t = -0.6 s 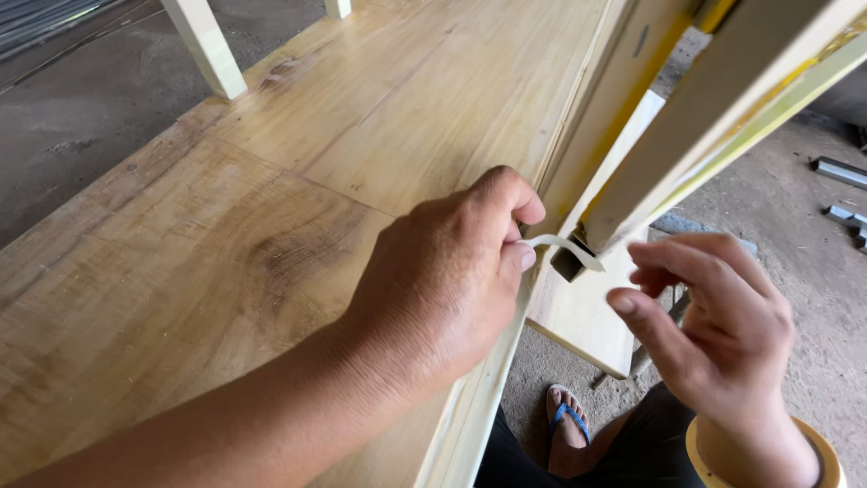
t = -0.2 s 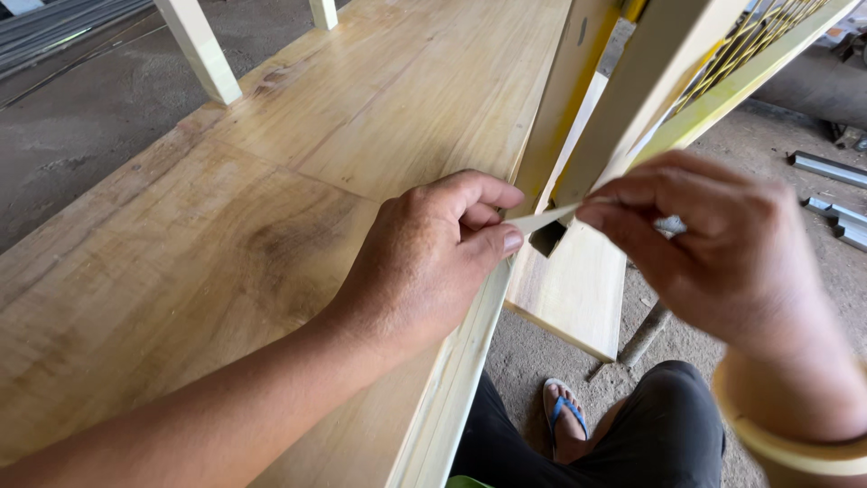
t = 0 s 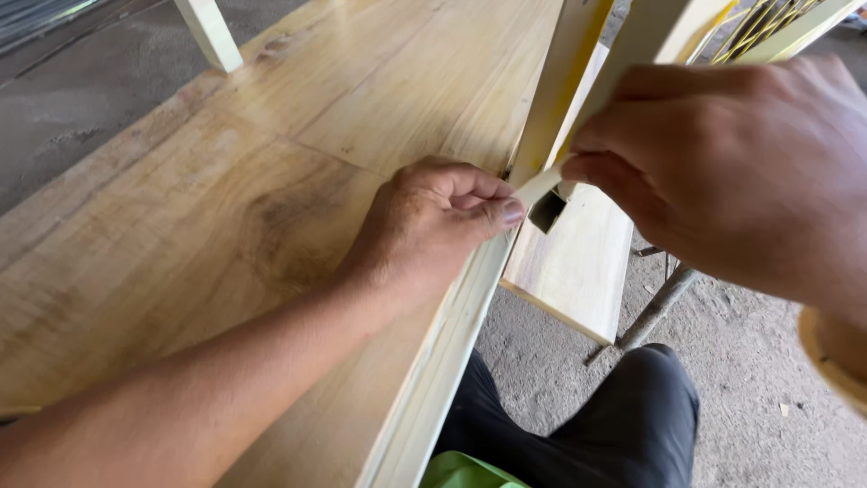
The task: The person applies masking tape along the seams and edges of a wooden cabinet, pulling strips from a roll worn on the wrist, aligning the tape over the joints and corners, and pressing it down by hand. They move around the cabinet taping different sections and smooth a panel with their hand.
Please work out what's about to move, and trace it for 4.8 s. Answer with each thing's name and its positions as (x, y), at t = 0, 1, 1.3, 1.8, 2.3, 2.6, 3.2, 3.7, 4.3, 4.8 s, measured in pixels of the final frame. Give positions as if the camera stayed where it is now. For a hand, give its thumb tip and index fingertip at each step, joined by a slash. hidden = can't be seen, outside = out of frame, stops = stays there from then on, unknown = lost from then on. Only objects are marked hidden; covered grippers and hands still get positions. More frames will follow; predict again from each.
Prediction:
strip of masking tape: (538, 187) hidden hidden hidden hidden hidden hidden (524, 154) (514, 169) (519, 171)
left hand: (514, 216)/(507, 218) (516, 189)/(499, 199) (525, 187)/(489, 211) (537, 164)/(496, 212) (525, 176)/(499, 195) (525, 169)/(499, 173) (523, 167)/(494, 177) (525, 168)/(500, 126) (498, 204)/(494, 148) (527, 171)/(499, 144)
right hand: (577, 177)/(591, 162) (567, 180)/(587, 165) (562, 188)/(591, 164) (573, 187)/(582, 178) (541, 193)/(548, 183) (546, 191)/(554, 180) (529, 202)/(539, 187) (645, 69)/(675, 54) (638, 64)/(642, 55) (616, 65)/(622, 41)

